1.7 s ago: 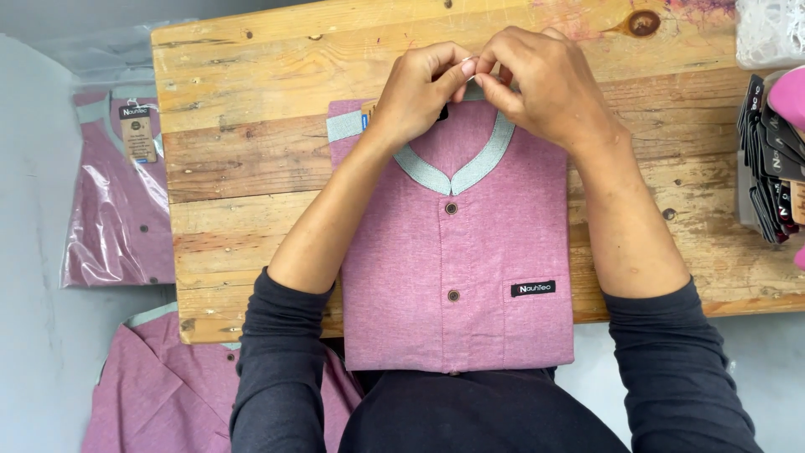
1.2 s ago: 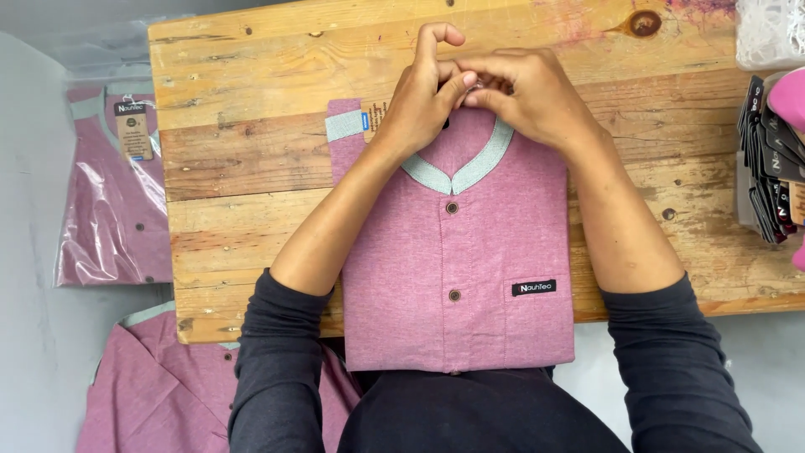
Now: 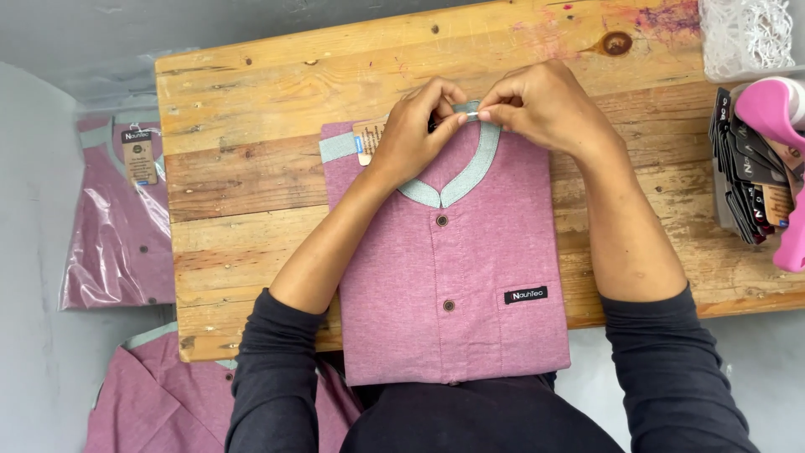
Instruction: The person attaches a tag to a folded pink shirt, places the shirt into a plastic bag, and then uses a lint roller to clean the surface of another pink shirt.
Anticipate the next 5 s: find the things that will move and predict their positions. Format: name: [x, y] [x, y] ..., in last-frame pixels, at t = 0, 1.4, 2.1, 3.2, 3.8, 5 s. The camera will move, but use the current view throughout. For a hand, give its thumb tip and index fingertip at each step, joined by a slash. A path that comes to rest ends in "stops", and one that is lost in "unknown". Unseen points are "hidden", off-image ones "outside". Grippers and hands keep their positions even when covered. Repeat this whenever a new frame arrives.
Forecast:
brown hang tag with white string: [372, 140] [432, 77] [435, 82] [443, 92] stops
left hand: [465, 119]/[461, 105] [435, 109]/[433, 111] [433, 121]/[427, 121] [441, 122]/[433, 119] [444, 122]/[441, 119] [441, 109]/[435, 112]
right hand: [476, 118]/[476, 116] [445, 104]/[448, 109] [435, 116]/[438, 115] [441, 116]/[444, 117] [450, 117]/[452, 119] [447, 114]/[451, 114]

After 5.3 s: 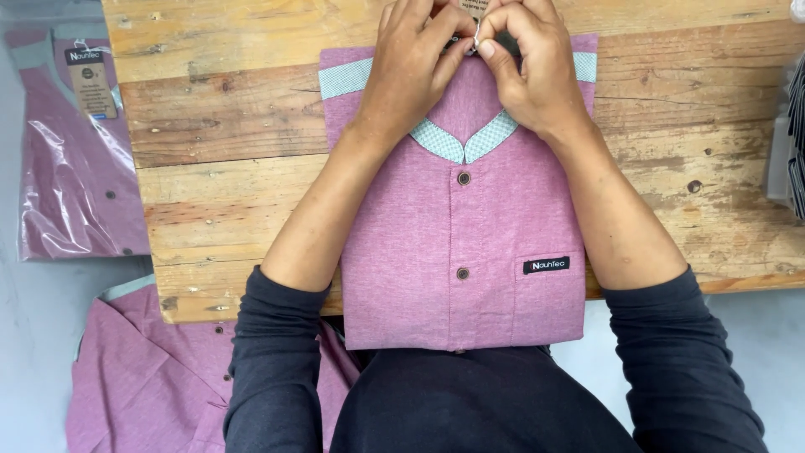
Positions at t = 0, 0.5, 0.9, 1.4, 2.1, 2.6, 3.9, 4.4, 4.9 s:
brown hang tag with white string: [473, 9] [476, 14] [475, 14] [484, 2] [487, 1] outside [444, 97] stops
left hand: [476, 36]/[467, 35] [471, 47]/[464, 45] [472, 43]/[465, 44] [484, 49]/[486, 26] outside outside [365, 94]/[351, 7] [387, 229]/[350, 171] [411, 233]/[382, 173]
right hand: [478, 39]/[483, 46] [478, 35]/[482, 35] [478, 34]/[481, 36] [492, 22]/[495, 24] outside outside [502, 71]/outside [752, 259]/[790, 230] [706, 341]/[717, 339]

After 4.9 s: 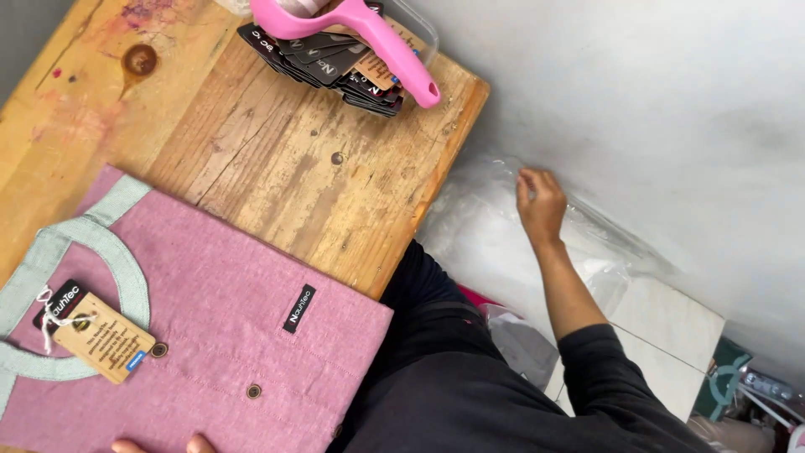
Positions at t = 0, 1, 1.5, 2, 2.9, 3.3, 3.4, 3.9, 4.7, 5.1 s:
folded pink shirt: [189, 352] [189, 352] [189, 352] [189, 352] [189, 352] [214, 339] [194, 317] [190, 357] [203, 333] [173, 343]
brown hang tag with white string: [101, 332] [101, 332] [101, 332] [101, 332] [101, 332] [139, 278] [154, 227] [290, 208] [277, 217] hidden
clear plastic zip bag: [528, 245] [539, 277] [281, 429] outside outside outside outside outside stops
left hand: [217, 406]/[141, 404] [198, 432]/[122, 437] outside/[195, 377] outside outside outside outside outside/[203, 440] [346, 297]/[337, 244] [243, 285]/[260, 245]
right hand: [520, 178]/[520, 172] [556, 187]/[558, 206] unknown

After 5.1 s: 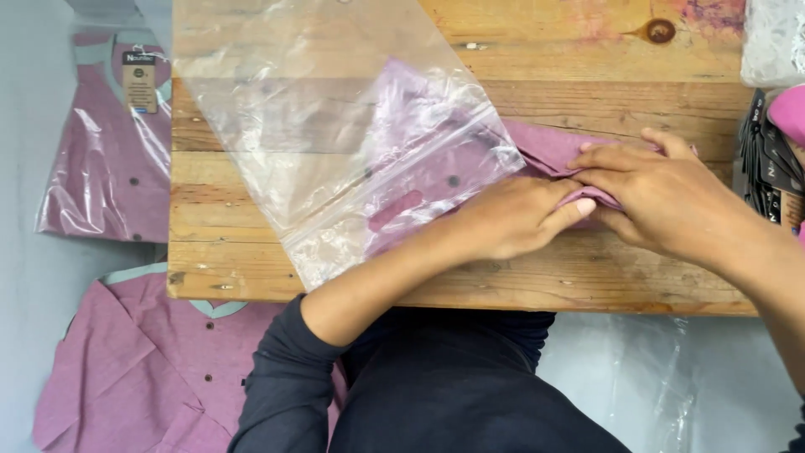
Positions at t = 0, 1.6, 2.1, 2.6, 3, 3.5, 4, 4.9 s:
folded pink shirt: [503, 176] [577, 298] [528, 207] [429, 107] [392, 69] [409, 97] [404, 92] [448, 88]
brown hang tag with white string: hidden [664, 278] [617, 221] [539, 158] [464, 97] [499, 126] [484, 131] [480, 163]
clear plastic zip bag: [340, 120] [333, 122] [350, 97] [431, 120] [445, 116] [450, 130] [448, 129] [456, 138]
left hand: [588, 204]/[592, 194] [316, 237]/[341, 202] [399, 249]/[393, 214] [577, 294]/[623, 282] [552, 295]/[600, 288] [348, 246]/[338, 210] [328, 223]/[319, 200] [411, 65]/[400, 38]
right hand: [592, 226]/[571, 176] [727, 299]/[698, 274] [684, 258]/[648, 232] [553, 163]/[552, 158] [504, 153]/[504, 114] [495, 232]/[480, 207] [488, 246]/[462, 221] [417, 349]/[380, 317]

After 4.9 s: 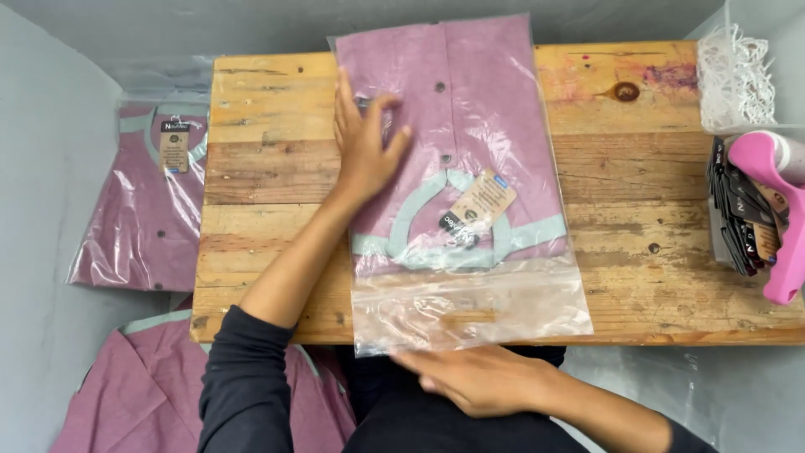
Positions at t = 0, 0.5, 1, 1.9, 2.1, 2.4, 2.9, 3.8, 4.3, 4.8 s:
left hand: [414, 127]/[404, 106] [436, 55]/[436, 23] [449, 60]/[442, 31] [441, 76]/[442, 68] [466, 197]/[465, 152] [474, 266]/[474, 201] [459, 273]/[500, 272] [567, 318]/[560, 270] [469, 324]/[464, 272] [372, 338]/[367, 291]
right hand: [427, 384]/[391, 354] [450, 40]/outside [444, 57]/[444, 23] [452, 183]/[464, 135] [452, 183]/[465, 134] [462, 187]/[468, 143] [542, 261]/[522, 221] [557, 264]/[545, 221] [558, 267]/[547, 226] [564, 271]/[551, 231]

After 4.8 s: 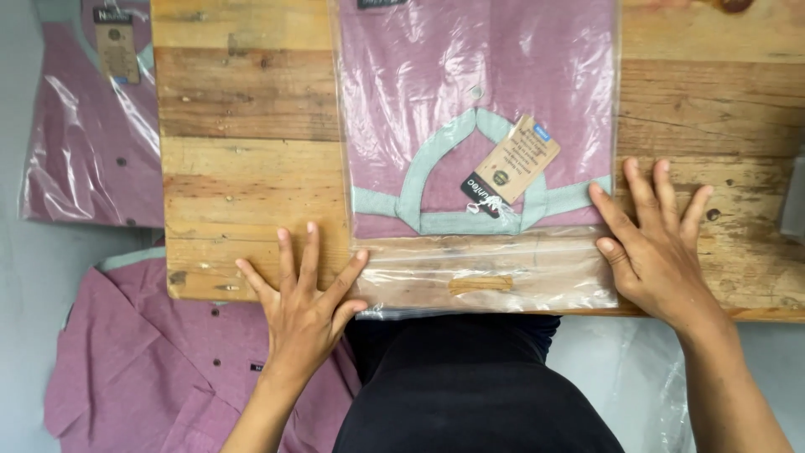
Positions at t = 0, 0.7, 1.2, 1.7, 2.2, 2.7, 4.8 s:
folded pink shirt: [477, 86] [471, 75] [502, 171] [519, 168] [477, 195] [72, 114] [70, 123]
brown hang tag with white string: [512, 165] [506, 181] [495, 46] [486, 48] [424, 81] outside [63, 42]
clear plastic zip bag: [478, 126] [479, 124] [513, 133] [520, 130] [476, 156] [66, 76] [73, 95]
unfolded pink shirt: [195, 371] [195, 371] [195, 371] [195, 371] [195, 371] [195, 371] [89, 437]
left hand: [372, 303]/[366, 251] [602, 175]/[619, 160] [406, 38]/outside [442, 93]/[407, 27] [388, 312]/[363, 322] outside unknown
right hand: [601, 237]/[592, 187] [340, 240]/[333, 198] [610, 100]/[632, 93] [621, 25]/outside [593, 64]/outside outside [327, 324]/[334, 296]

